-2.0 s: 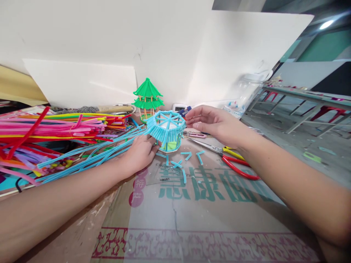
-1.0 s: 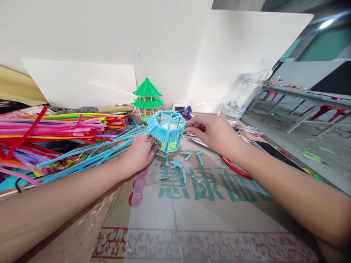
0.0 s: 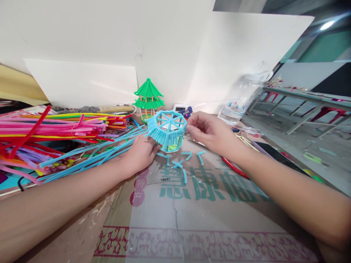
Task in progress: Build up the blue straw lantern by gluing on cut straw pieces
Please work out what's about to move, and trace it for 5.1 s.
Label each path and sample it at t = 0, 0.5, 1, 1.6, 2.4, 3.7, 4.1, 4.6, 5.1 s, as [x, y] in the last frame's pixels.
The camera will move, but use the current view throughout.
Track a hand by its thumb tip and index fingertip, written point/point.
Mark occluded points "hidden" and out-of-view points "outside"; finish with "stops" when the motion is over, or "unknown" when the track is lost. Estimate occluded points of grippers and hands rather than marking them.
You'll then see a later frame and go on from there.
left hand: [159, 146]/[159, 146] [159, 146]/[160, 145] [159, 145]/[159, 147] [159, 146]/[159, 147] [159, 146]/[158, 147] [159, 146]/[158, 147] [156, 142]/[156, 142] [156, 144]/[155, 145] [182, 161]/[179, 152]
right hand: [187, 128]/[189, 129] [185, 132]/[182, 132] [187, 133]/[184, 134] [191, 120]/[191, 124] [188, 131]/[185, 130] [195, 114]/[199, 119] [201, 100]/[205, 109] [183, 155]/[187, 161] [189, 153]/[184, 144]

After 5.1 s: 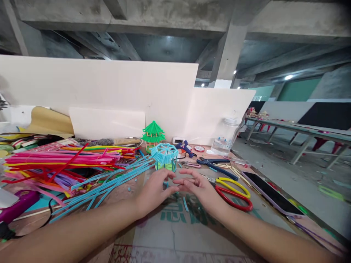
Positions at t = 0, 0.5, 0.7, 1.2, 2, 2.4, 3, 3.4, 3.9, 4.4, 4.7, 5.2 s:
left hand: [178, 187]/[176, 179] [176, 189]/[180, 183] [176, 189]/[181, 185] [168, 178]/[170, 182] [167, 178]/[165, 181] [174, 187]/[174, 187] [173, 188]/[177, 185] [173, 187]/[172, 187] [166, 174]/[162, 181] [169, 184]/[171, 186] [169, 185]/[177, 180] [177, 189]/[179, 172]
right hand: [182, 180]/[179, 173] [176, 190]/[172, 174] [176, 191]/[170, 174] [181, 181]/[177, 171] [189, 174]/[186, 168] [176, 188]/[172, 181] [174, 186]/[177, 191] [174, 185]/[175, 192] [186, 170]/[184, 168] [184, 174]/[181, 171] [180, 181]/[176, 176] [178, 191]/[175, 187]

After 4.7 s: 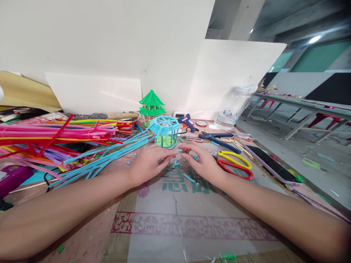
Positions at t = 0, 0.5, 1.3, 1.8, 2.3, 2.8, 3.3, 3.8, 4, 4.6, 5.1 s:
left hand: [171, 158]/[179, 153] [179, 162]/[182, 146] [157, 145]/[155, 147] [155, 144]/[153, 138] [160, 145]/[159, 144] [166, 151]/[161, 157] [186, 170]/[187, 151] [185, 166]/[186, 171] [167, 152]/[163, 161] [151, 145]/[152, 144] [162, 149]/[160, 151]
right hand: [182, 154]/[178, 149] [181, 164]/[178, 160] [211, 129]/[215, 130] [216, 133]/[214, 131] [205, 140]/[207, 143] [204, 129]/[202, 138] [203, 134]/[198, 144] [199, 133]/[194, 145] [211, 119]/[206, 127] [207, 141]/[205, 142] [202, 136]/[201, 131]

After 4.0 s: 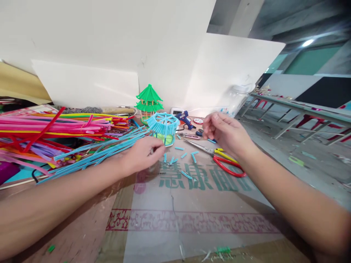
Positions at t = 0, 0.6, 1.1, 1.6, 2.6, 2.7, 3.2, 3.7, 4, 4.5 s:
dark blue hot glue gun: [184, 118] [184, 118] [184, 118] [183, 118] [205, 127] [203, 129] [200, 130] stops
left hand: [164, 148]/[161, 158] [148, 142]/[149, 141] [160, 146]/[157, 148] [158, 145]/[156, 147] [156, 143]/[153, 146] stops
right hand: [211, 116]/[205, 124] [205, 138]/[203, 139] [199, 134]/[198, 128] [183, 123]/[186, 120] [195, 135]/[196, 136] [194, 136]/[194, 137] [193, 136]/[202, 145] [192, 136]/[190, 134] stops

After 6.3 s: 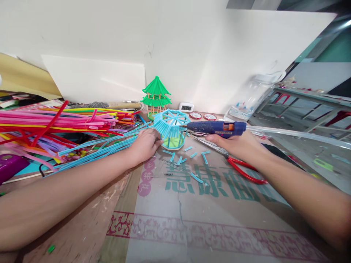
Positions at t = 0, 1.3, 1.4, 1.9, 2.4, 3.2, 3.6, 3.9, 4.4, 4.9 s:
dark blue hot glue gun: [218, 128] [217, 129] [218, 128] [220, 128] [217, 129] [201, 106] [194, 115] stops
short blue straw piece: [188, 148] [188, 148] [188, 148] [188, 148] [188, 148] [188, 148] [188, 148] [188, 148] [187, 150] [187, 129]
right hand: [204, 135]/[200, 129] [204, 137]/[201, 132] [204, 136]/[201, 130] [204, 136]/[201, 129] [204, 138]/[201, 132] [197, 114]/[199, 113] [192, 121]/[192, 121] [200, 125]/[200, 121] [190, 148]/[189, 150] [188, 126]/[191, 132]

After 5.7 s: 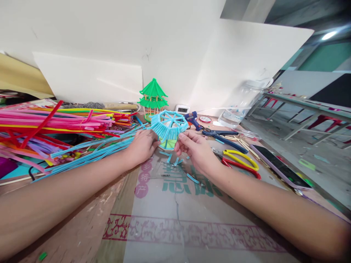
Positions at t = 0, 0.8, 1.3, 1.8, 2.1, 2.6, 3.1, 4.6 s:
right hand: [178, 134]/[179, 142] [176, 135]/[178, 143] [176, 135]/[178, 143] [181, 131]/[183, 143] [179, 138]/[179, 124] [177, 143]/[177, 131] [177, 144]/[177, 129] [177, 144]/[175, 141]

